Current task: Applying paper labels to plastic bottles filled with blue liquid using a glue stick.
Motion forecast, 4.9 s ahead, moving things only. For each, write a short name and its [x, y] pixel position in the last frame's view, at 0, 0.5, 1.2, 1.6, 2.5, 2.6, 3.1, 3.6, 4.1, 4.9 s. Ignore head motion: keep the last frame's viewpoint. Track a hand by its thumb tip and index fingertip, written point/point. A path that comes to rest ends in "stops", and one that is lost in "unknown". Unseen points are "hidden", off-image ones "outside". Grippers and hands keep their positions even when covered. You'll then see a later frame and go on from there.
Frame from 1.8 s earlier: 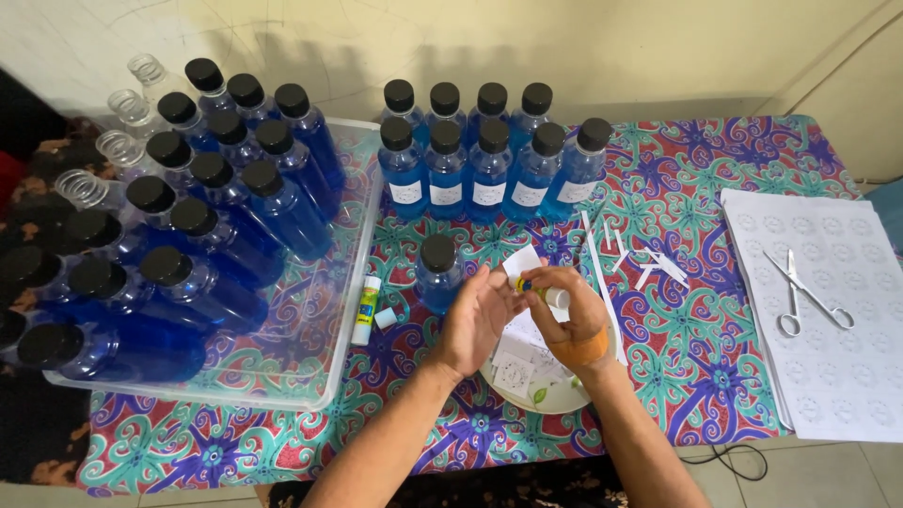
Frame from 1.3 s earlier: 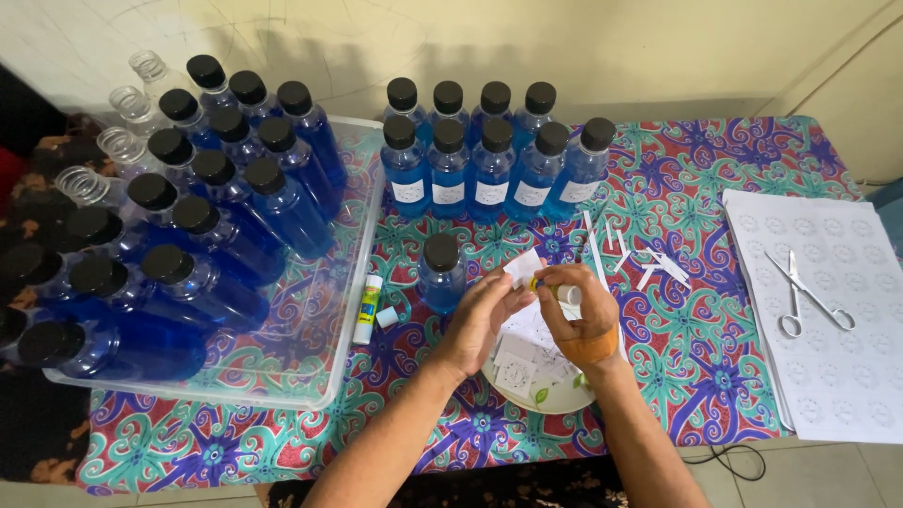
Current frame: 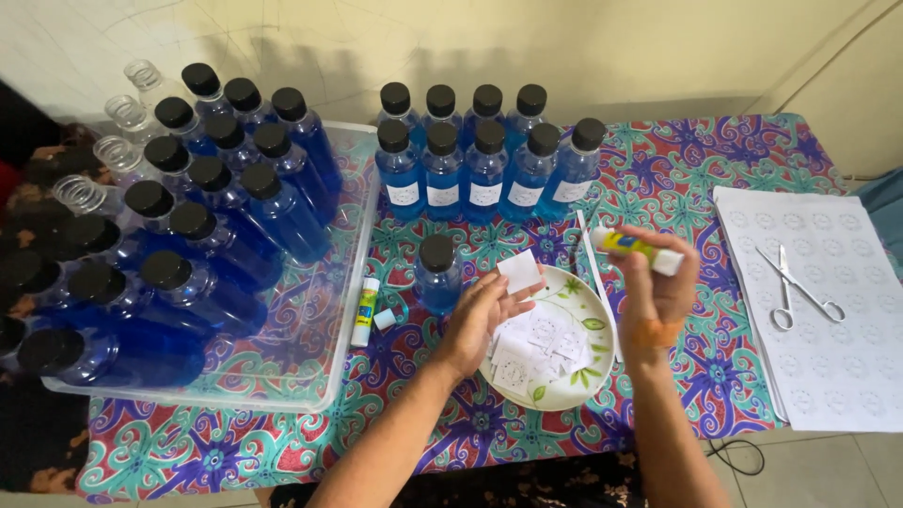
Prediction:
yellow and white glue stick: [638, 250] [652, 301] stops
small white paper label: [519, 271] [521, 277] [525, 311] [539, 336] [586, 361] [592, 359] [527, 380] [515, 361] [515, 359] [507, 359]
black-capped bottle of blue liquid: [437, 277] [437, 277] [437, 277] [437, 277] [437, 271] [441, 273] [502, 335] stops
left hand: [506, 272]/[523, 278] [502, 281]/[530, 269] [521, 304]/[531, 250] [541, 322]/[559, 269] [464, 294]/[424, 243] [463, 296]/[436, 249] [489, 344]/[520, 313] [495, 357]/[509, 297] [501, 356]/[517, 302] [491, 347]/[516, 313]
right hand: [636, 251]/[643, 240] [637, 291]/[660, 280] [540, 298]/[521, 276] [551, 325]/[543, 316] [604, 359]/[601, 357] [609, 359]/[604, 357] [555, 376]/[551, 377] [536, 356]/[536, 361] [534, 353]/[537, 356] [529, 355]/[537, 344]

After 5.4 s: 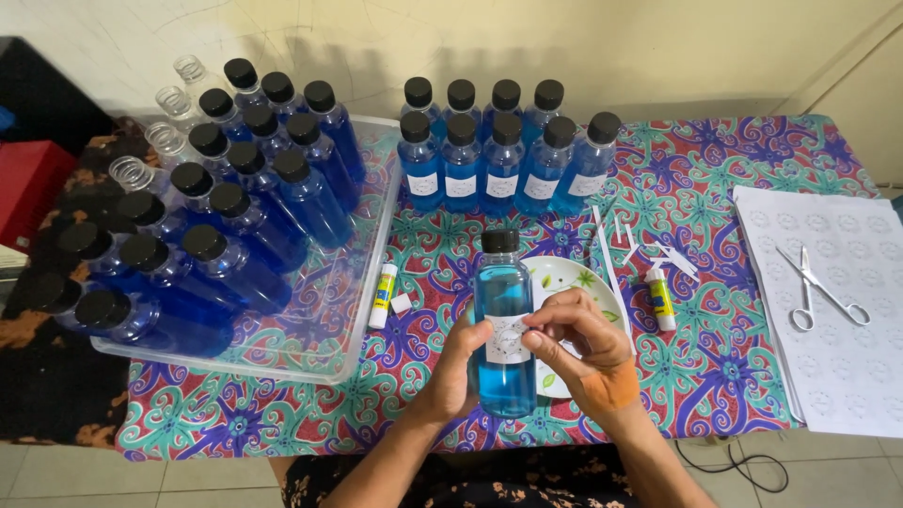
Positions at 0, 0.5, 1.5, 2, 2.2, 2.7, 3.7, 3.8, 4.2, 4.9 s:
small white paper label: [508, 339] [486, 267] [472, 265] [485, 274] [480, 273] [470, 268] [468, 266] [473, 269] [488, 263] [497, 261]
black-capped bottle of blue liquid: [505, 326] [479, 258] [469, 254] [478, 260] [475, 259] [468, 257] [466, 257] [469, 257] [481, 254] [484, 256]
left hand: [491, 323]/[525, 302] [466, 258]/[489, 235] [459, 257]/[469, 229] [474, 260]/[477, 222] [470, 262]/[473, 227] [455, 262]/[468, 236] [452, 258]/[468, 235] [458, 257]/[472, 233] [482, 255]/[481, 222] [478, 254]/[473, 218]
right hand: [526, 339]/[527, 324] [521, 304]/[529, 246] [474, 246]/[479, 203] [488, 241]/[486, 205] [493, 233]/[483, 202] [478, 254]/[479, 208] [469, 263]/[476, 213] [472, 254]/[477, 210] [478, 227]/[481, 207] [476, 248]/[481, 220]

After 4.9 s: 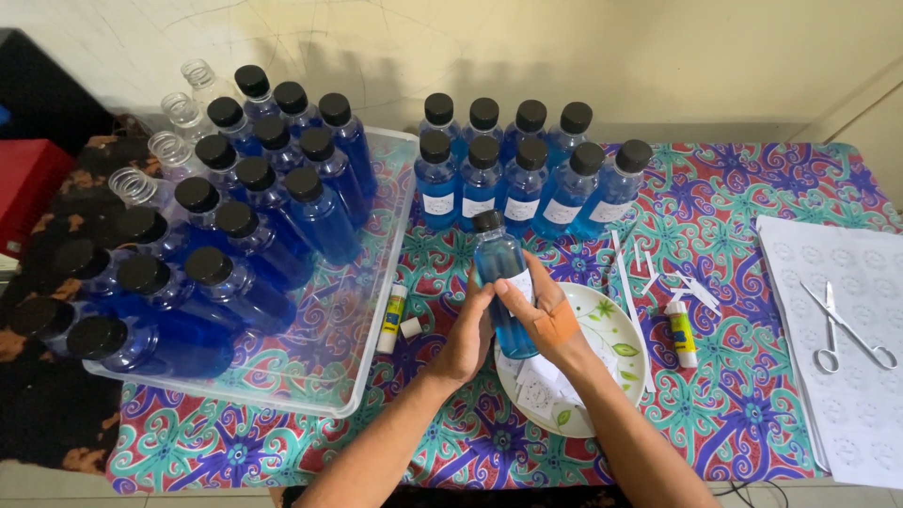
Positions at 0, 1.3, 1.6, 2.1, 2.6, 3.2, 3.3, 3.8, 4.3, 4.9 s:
small white paper label: [516, 291] [494, 300] [493, 299] [490, 296] [486, 294] [482, 294] [482, 292] [499, 291] stops
black-capped bottle of blue liquid: [504, 286] [491, 290] [490, 289] [487, 288] [485, 286] [480, 285] [481, 284] [491, 284] stops
left hand: [498, 284]/[492, 244] [491, 274]/[494, 250] [485, 274]/[495, 251] [477, 271]/[496, 254] [466, 266]/[496, 257] [453, 267]/[494, 256] [455, 263]/[494, 254] [462, 268]/[504, 252] stops
right hand: [496, 277]/[501, 246] [513, 271]/[498, 245] [509, 269]/[496, 243] [504, 272]/[494, 242] [504, 273]/[492, 241] [489, 292]/[488, 244] [500, 280]/[490, 241] [476, 313]/[494, 249] [478, 305]/[494, 248] [483, 299]/[494, 249]

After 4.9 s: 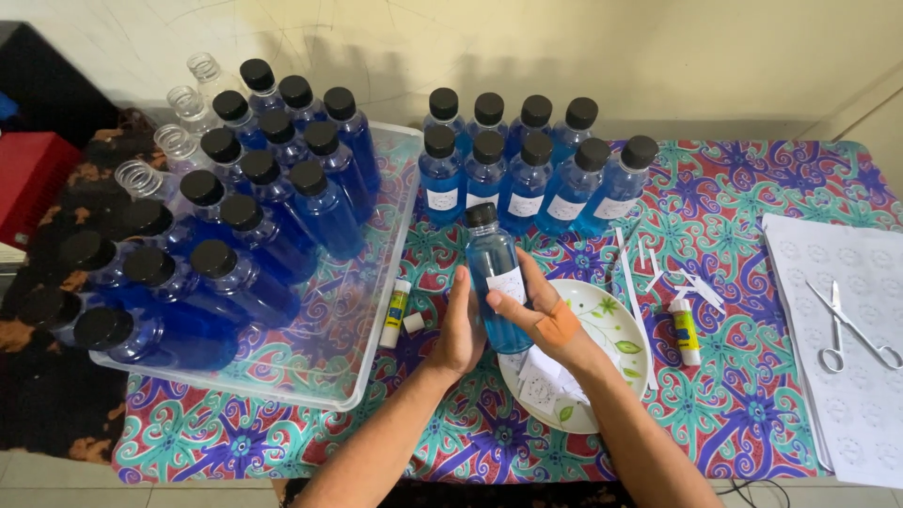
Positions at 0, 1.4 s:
small white paper label: [506, 288] [543, 349]
black-capped bottle of blue liquid: [497, 279] [538, 324]
left hand: [466, 269]/[506, 247] [541, 335]/[545, 278]
right hand: [486, 296]/[498, 246] [538, 294]/[539, 253]

